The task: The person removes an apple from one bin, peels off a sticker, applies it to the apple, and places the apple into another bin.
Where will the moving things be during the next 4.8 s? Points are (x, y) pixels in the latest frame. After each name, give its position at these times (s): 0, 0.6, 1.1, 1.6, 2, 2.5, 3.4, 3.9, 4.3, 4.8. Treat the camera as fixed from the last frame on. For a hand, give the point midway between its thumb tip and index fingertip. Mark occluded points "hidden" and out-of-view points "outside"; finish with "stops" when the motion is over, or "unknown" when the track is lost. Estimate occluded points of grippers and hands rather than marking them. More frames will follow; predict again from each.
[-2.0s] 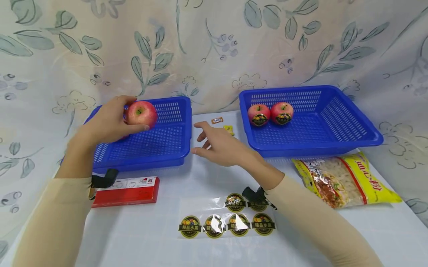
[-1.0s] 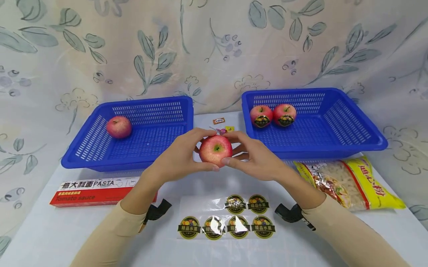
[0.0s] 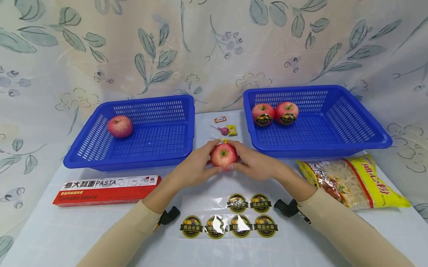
round black and gold sticker: (237, 203) (237, 203) (237, 203) (236, 199) (235, 200) (229, 180) (225, 168) stops
left hand: (223, 155) (221, 189) (224, 206) (225, 202) (223, 203) (222, 180) (217, 167) (218, 162) stops
right hand: (229, 155) (238, 162) (244, 184) (241, 196) (240, 195) (234, 177) (228, 163) (228, 161) stops

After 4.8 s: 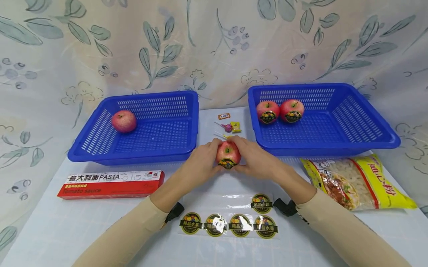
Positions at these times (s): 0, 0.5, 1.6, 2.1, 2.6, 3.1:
red apple: (229, 154) (235, 161) (311, 94) (320, 102) (317, 111) (317, 112)
round black and gold sticker: (227, 163) (232, 171) (313, 102) (321, 107) (318, 116) (319, 117)
left hand: (225, 158) (228, 162) (264, 135) (264, 136) (264, 135) (260, 135)
right hand: (231, 155) (236, 163) (313, 94) (324, 99) (323, 108) (323, 96)

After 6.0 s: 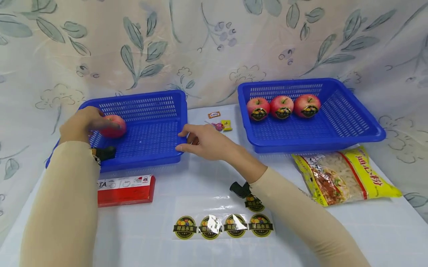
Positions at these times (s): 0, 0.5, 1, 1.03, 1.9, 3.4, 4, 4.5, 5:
red apple: (113, 127) (125, 124) (148, 133) (151, 135) (206, 153) (223, 159) stops
round black and gold sticker: (255, 202) (255, 202) (255, 202) (255, 202) (255, 202) (255, 202) (255, 202) (255, 200) (244, 190)
left hand: (112, 122) (126, 122) (148, 130) (150, 131) (203, 152) (237, 174) (243, 202) (240, 203) (231, 196)
right hand: (180, 144) (180, 143) (192, 137) (193, 137) (215, 153) (247, 165) (254, 175) (258, 196) (248, 188)

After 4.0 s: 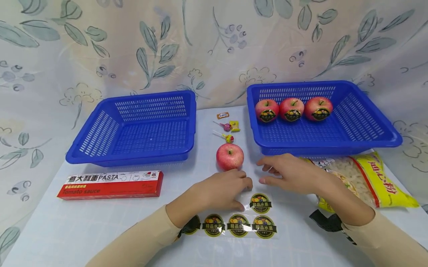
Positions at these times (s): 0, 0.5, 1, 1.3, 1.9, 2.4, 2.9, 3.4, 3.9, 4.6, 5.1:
red apple: (229, 157) (229, 157) (229, 157) (229, 157) (228, 156) (228, 155) (228, 155) (229, 156) (230, 160) (267, 128) (277, 105)
round black and gold sticker: (260, 203) (259, 200) (248, 190) (236, 176) (228, 168) (230, 166) (228, 166) (226, 164) (227, 168) (272, 138) (283, 114)
left hand: (247, 202) (244, 202) (236, 195) (227, 178) (221, 166) (223, 163) (225, 156) (226, 159) (227, 162) (250, 140) (257, 132)
right hand: (260, 176) (262, 197) (253, 187) (241, 175) (235, 165) (236, 160) (234, 157) (232, 155) (233, 160) (268, 130) (279, 106)

